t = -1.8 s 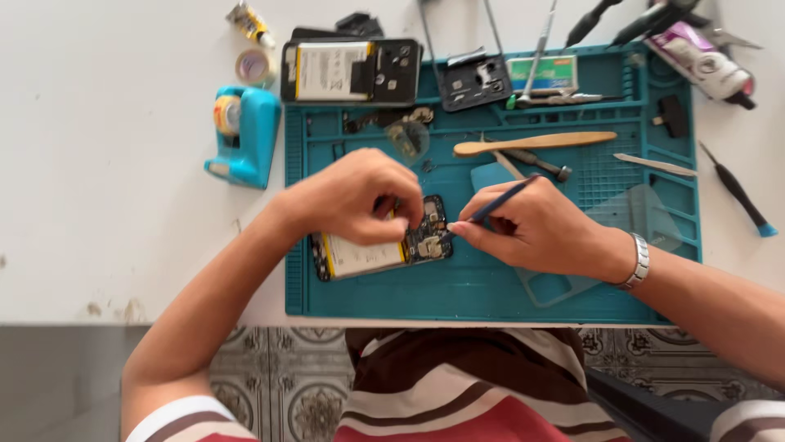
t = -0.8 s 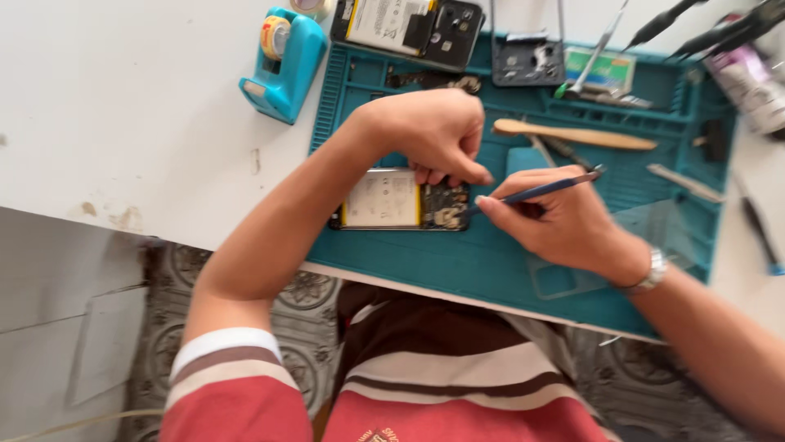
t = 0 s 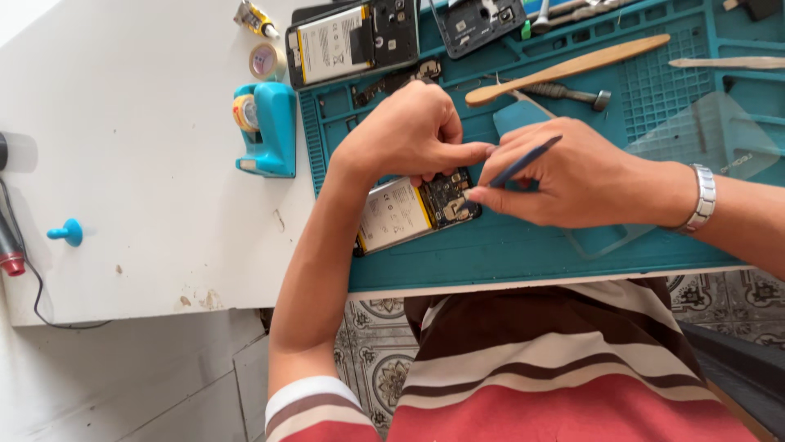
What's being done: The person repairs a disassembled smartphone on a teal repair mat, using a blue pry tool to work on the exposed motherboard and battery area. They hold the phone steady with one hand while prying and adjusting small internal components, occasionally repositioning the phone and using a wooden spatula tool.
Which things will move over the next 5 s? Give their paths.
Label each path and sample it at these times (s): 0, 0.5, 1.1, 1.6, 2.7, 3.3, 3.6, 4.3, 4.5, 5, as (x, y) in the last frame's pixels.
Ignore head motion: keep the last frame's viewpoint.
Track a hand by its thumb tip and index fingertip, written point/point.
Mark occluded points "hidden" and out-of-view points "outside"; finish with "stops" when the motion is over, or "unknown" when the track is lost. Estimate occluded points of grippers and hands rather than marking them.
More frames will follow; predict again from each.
blue pry tool: (516, 167) (511, 172) (518, 170) (511, 172) (509, 171) (511, 160) (513, 152) (515, 156) stops

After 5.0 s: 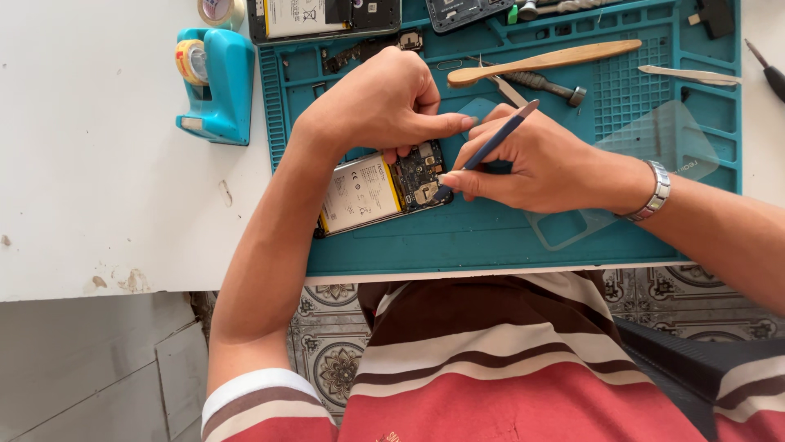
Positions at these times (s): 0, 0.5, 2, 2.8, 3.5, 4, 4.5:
blue pry tool: (487, 149) (491, 138) (490, 131) (477, 151) (480, 131) (481, 141) (470, 190)
right hand: (454, 192)/(473, 194) (457, 177)/(474, 184) (456, 173)/(469, 172) (453, 184)/(447, 175) (445, 170)/(444, 168) (448, 179)/(444, 173) (457, 222)/(443, 206)

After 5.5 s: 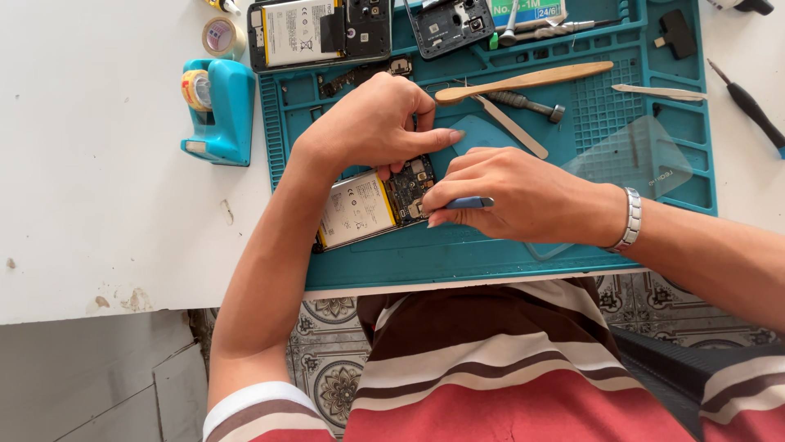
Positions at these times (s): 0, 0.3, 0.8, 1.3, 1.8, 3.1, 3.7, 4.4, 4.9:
blue pry tool: (461, 204) (459, 203) (462, 189) (468, 157) (540, 84) (542, 46) (542, 44) (484, 143) (484, 130)
wooden toothbrush: (525, 80) (525, 80) (525, 80) (525, 80) (525, 80) (514, 76) (510, 58) (474, 178) (471, 165)
left hand: (456, 140)/(409, 150) (456, 138)/(411, 148) (456, 138)/(410, 150) (456, 138)/(409, 152) (448, 121)/(411, 150) (441, 121)/(411, 154) (441, 120)/(411, 153) (451, 119)/(406, 154) (452, 119)/(409, 155)
right hand: (445, 226)/(432, 215) (438, 232)/(433, 219) (438, 221)/(439, 208) (442, 196)/(464, 196) (501, 78)/(475, 78) (512, 74)/(533, 69) (518, 65)/(526, 56) (459, 194)/(484, 166) (454, 178)/(484, 152)

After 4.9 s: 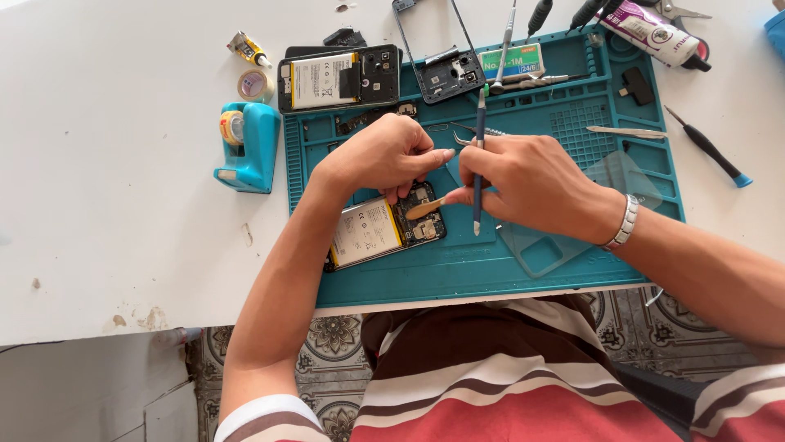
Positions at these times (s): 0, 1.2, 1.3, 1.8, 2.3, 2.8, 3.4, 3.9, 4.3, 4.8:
blue pry tool: (480, 162) (513, 140) (516, 153) (486, 190) (488, 185) (489, 187) (490, 188) (471, 174) (449, 192) (454, 186)
wooden toothbrush: (469, 194) (487, 137) (496, 115) stops
left hand: (451, 153)/(414, 184) (457, 173)/(416, 183) (457, 169)/(414, 183) (456, 163)/(414, 176) (459, 162)/(414, 176) (460, 166)/(414, 177) (459, 164)/(415, 178) (455, 164)/(415, 176) stops
right hand: (454, 203)/(480, 181) (481, 140)/(478, 112) (484, 163)/(456, 141) (450, 218)/(443, 215) (459, 219)/(446, 217) (458, 218)/(444, 219) (459, 218)/(445, 220) (453, 185)/(477, 222) (452, 210)/(419, 159) (455, 197)/(435, 177)

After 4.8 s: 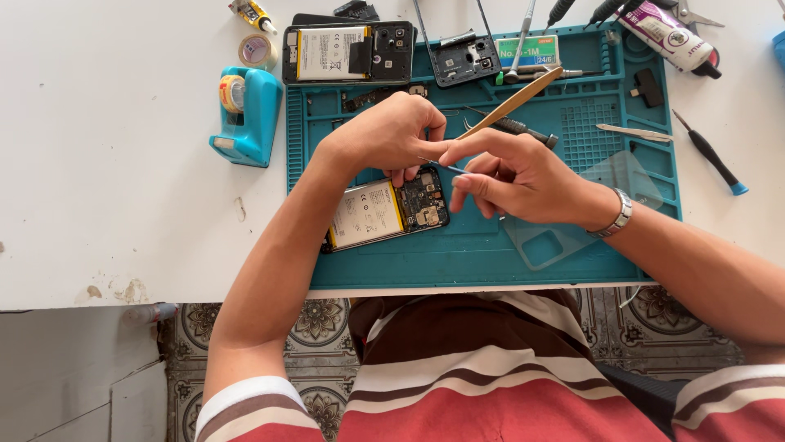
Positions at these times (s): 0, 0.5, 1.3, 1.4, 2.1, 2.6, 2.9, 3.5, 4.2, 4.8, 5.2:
blue pry tool: (462, 173) (483, 157) (478, 170) stops
right hand: (462, 184)/(444, 162) (477, 155)/(475, 157) (468, 197)/(467, 189) (468, 188)/(465, 181) (460, 191)/(448, 193) stops

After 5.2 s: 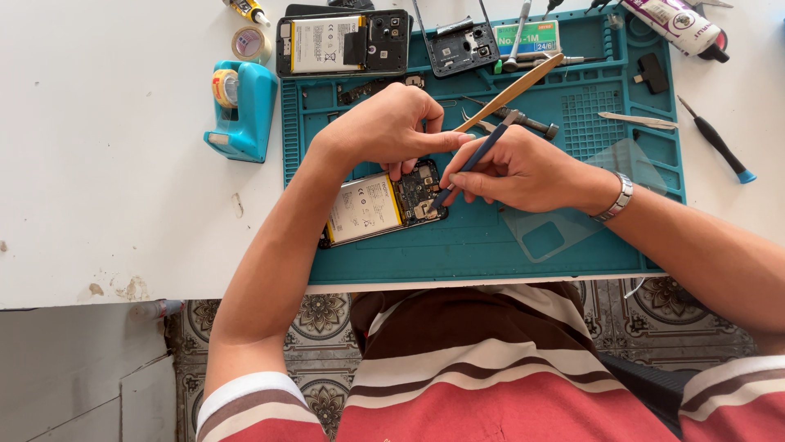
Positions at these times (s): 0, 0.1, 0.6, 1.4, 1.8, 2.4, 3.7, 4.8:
blue pry tool: (473, 160) (473, 159) (473, 159) (472, 159) (473, 159) (472, 159) (480, 176) (470, 191)
right hand: (458, 183)/(449, 188) (457, 183)/(448, 187) (457, 183)/(446, 186) (456, 183)/(447, 188) (456, 182)/(447, 188) (457, 182)/(448, 185) (459, 201)/(453, 196) (450, 214)/(447, 204)

